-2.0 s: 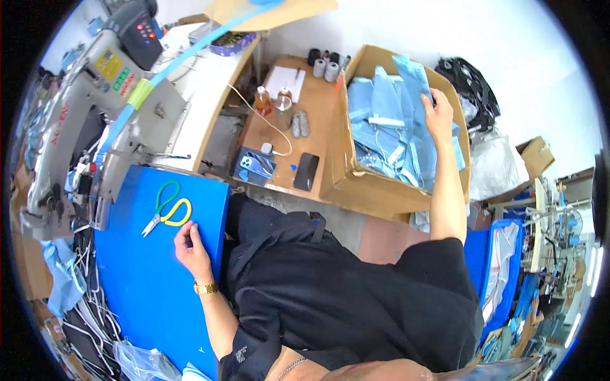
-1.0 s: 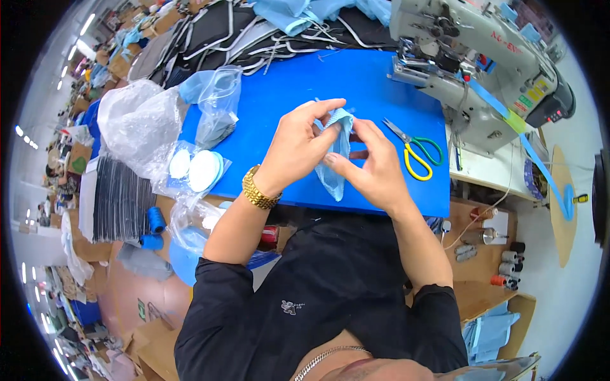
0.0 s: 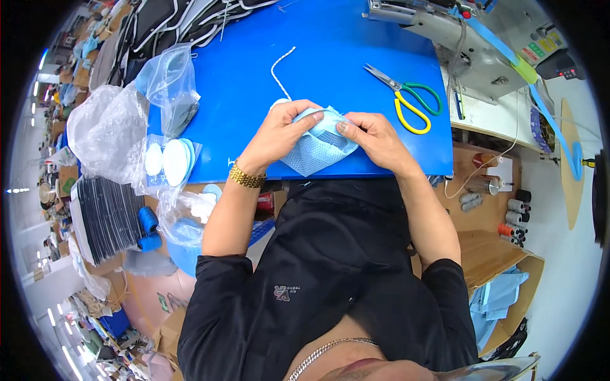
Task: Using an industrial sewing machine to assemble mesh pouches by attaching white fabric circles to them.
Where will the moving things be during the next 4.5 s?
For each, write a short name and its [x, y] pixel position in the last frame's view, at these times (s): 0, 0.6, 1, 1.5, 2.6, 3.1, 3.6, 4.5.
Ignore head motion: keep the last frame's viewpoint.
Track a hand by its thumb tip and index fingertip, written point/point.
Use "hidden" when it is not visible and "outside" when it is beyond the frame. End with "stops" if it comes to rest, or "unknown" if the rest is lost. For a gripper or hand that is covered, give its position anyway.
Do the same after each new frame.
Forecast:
light blue mesh drawstring pouch: [316, 143] [304, 162] [312, 159] [312, 163] [311, 162] [321, 136] [304, 113] [307, 111]
scissors with yellow and green handles: [400, 93] [402, 90] [385, 128] [364, 165] [371, 166] [370, 122] [362, 122] [356, 105]
left hand: [321, 117]/[324, 118] [323, 140]/[325, 138] [324, 134]/[328, 125] [323, 140]/[327, 131] [327, 143]/[330, 133] [305, 120]/[303, 105] [325, 149]/[292, 131] [288, 108]/[290, 103]
right hand: [339, 128]/[338, 133] [412, 118]/[419, 89] [388, 152]/[385, 119] [356, 190]/[362, 148] [361, 187]/[368, 155] [348, 136]/[355, 110] [333, 137]/[347, 110] [331, 119]/[350, 82]

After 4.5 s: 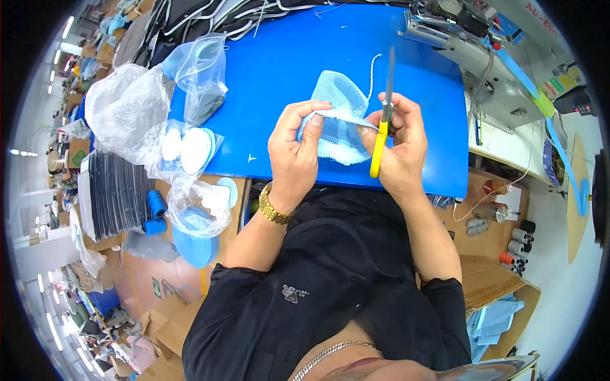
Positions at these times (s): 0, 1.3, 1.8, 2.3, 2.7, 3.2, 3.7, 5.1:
light blue mesh drawstring pouch: [338, 119] [338, 131] [340, 135] [348, 132] [348, 132] [347, 134] [332, 106] [353, 116]
scissors with yellow and green handles: [385, 119] [433, 108] stops
pale blue-white fabric circle: [194, 150] [194, 150] [194, 150] [201, 148] [197, 148] [208, 140] [315, 130] [335, 160]
left hand: [321, 113]/[323, 108] [347, 154]/[348, 144] [261, 141]/[265, 138] [200, 158]/[184, 160] [191, 159]/[177, 159] [194, 140]/[197, 138] [334, 160]/[326, 143] [329, 154]/[325, 147]
right hand: [359, 130]/[382, 97] [405, 140]/[411, 113] [357, 163]/[357, 158] [365, 156]/[363, 153] [366, 158]/[364, 154] [364, 159]/[363, 155] [333, 149]/[334, 147] [352, 160]/[352, 155]

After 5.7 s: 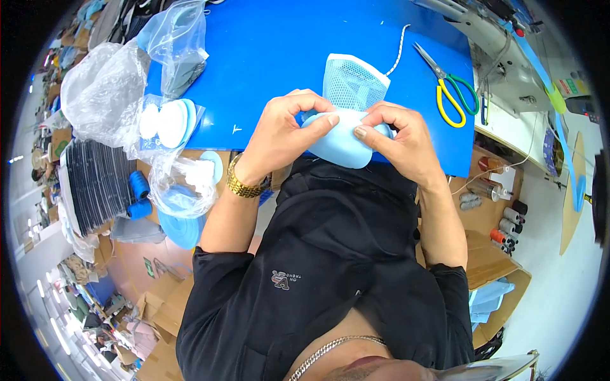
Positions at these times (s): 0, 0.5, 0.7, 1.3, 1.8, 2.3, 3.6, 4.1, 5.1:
light blue mesh drawstring pouch: [355, 88] [355, 93] [364, 84] [357, 92] [353, 92] [357, 94] [359, 67] [392, 42] [380, 22]
pale blue-white fabric circle: [343, 139] [350, 149] [350, 135] [349, 149] [347, 154] [345, 158] [355, 18] outside outside
left hand: [337, 121]/[331, 117] [343, 135]/[340, 124] [341, 123]/[334, 115] [343, 124]/[333, 121] [343, 125]/[329, 124] [348, 128]/[340, 114] [371, 2]/[376, 4] outside outside
right hand: [357, 134]/[364, 132] [357, 141]/[363, 132] [361, 130]/[369, 126] [364, 136]/[375, 134] [361, 137]/[375, 133] [360, 140]/[364, 140] [376, 34]/[369, 34] [415, 18]/[406, 20] outside/[405, 3]

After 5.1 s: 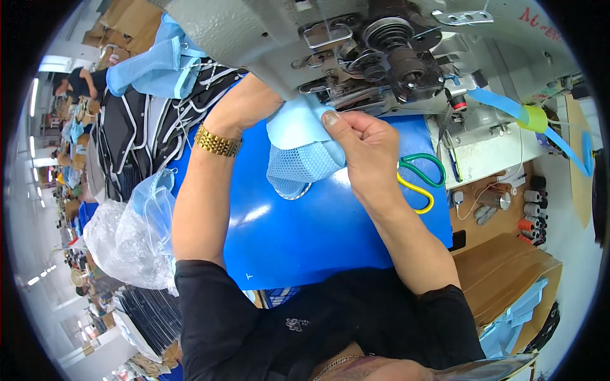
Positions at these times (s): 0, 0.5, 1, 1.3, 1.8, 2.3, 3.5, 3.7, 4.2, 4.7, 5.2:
light blue mesh drawstring pouch: [305, 164] [302, 164] [304, 163] [304, 162] [319, 134] [329, 98] [332, 90] [331, 89] [331, 90] [328, 90] [330, 101]
pale blue-white fabric circle: [297, 124] [297, 128] [300, 128] [294, 118] [327, 88] [340, 49] [343, 40] [343, 40] [343, 39] [340, 40] [340, 53]
small white label: hidden hidden hidden hidden hidden hidden [231, 300] [227, 301] [234, 302] [228, 305] [223, 273]
left hand: [299, 87]/[309, 76] [306, 93]/[306, 77] [303, 97]/[307, 75] [259, 108]/[256, 93] [291, 240]/[287, 234] [236, 299]/[241, 299] [226, 303]/[225, 301] [232, 303]/[228, 301] [229, 306]/[229, 301] [219, 306]/[219, 304] [219, 280]/[217, 270]
right hand: [325, 116]/[319, 122] [326, 120]/[319, 128] [326, 124]/[319, 129] [326, 121]/[322, 126] [359, 103]/[356, 101] [381, 73]/[373, 66] [380, 66]/[372, 61] [381, 67]/[373, 62] [381, 67]/[373, 61] [380, 66]/[370, 61] [376, 76]/[369, 74]

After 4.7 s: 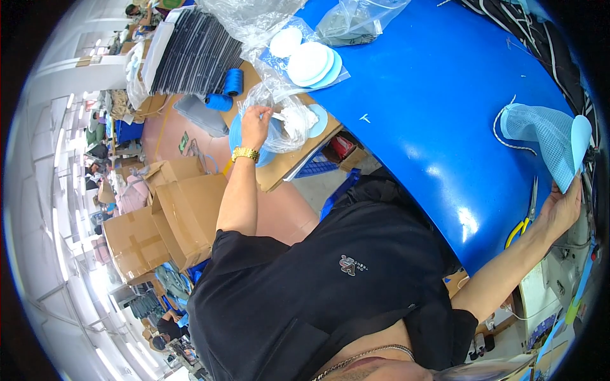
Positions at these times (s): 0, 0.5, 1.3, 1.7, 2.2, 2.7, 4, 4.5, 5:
light blue mesh drawstring pouch: [544, 133] [543, 140] [530, 130] [535, 155] stops
pale blue-white fabric circle: [579, 140] [576, 145] [560, 125] [567, 118] [550, 151] stops
small white label: [276, 115] [355, 90] [467, 103] [565, 156] [559, 144] stops
left hand: [269, 107]/[269, 106] [346, 89]/[351, 81] [465, 104]/[471, 92] [571, 165]/[573, 160] [564, 153]/[564, 144] stops
right hand: [574, 178]/[572, 167] [571, 179]/[569, 171] [561, 159]/[556, 158] [557, 156]/[552, 152] [556, 160]/[551, 155] stops

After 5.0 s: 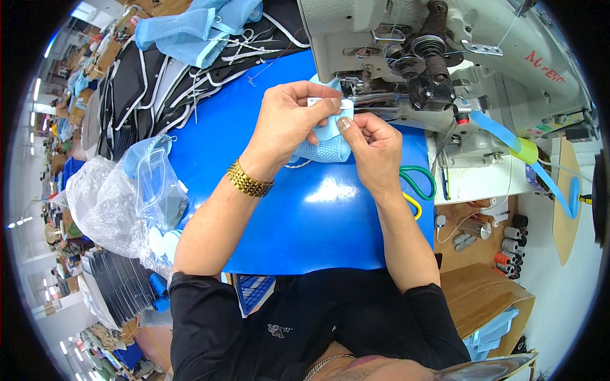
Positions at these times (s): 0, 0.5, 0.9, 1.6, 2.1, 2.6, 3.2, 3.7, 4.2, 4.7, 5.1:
light blue mesh drawstring pouch: [326, 149] [329, 148] [330, 147] [329, 139] [330, 139] [339, 138] [330, 146] [330, 147] [334, 144] [330, 139] [331, 139]
pale blue-white fabric circle: [328, 127] [329, 126] [330, 125] [327, 115] [310, 93] [310, 94] [326, 92] [327, 87] [321, 85] [313, 82] [306, 79]
small white label: [330, 104] [332, 102] [331, 103] [328, 100] [327, 93] [329, 90] [330, 90] [335, 89] [332, 86] [324, 84] [321, 85]
left hand: [339, 104]/[337, 98] [340, 103]/[338, 97] [340, 101]/[338, 96] [333, 90]/[329, 92] [313, 130]/[316, 116] [319, 167]/[319, 157] [319, 120]/[335, 99] [324, 120]/[341, 105] stops
right hand: [340, 122]/[340, 126] [341, 121]/[339, 125] [343, 116]/[339, 124] [347, 108]/[346, 120] [347, 126]/[344, 121] [340, 143]/[340, 137] [334, 150]/[340, 152] [340, 142]/[336, 131] [342, 130]/[339, 126] [345, 125]/[351, 128] [347, 119]/[357, 125]

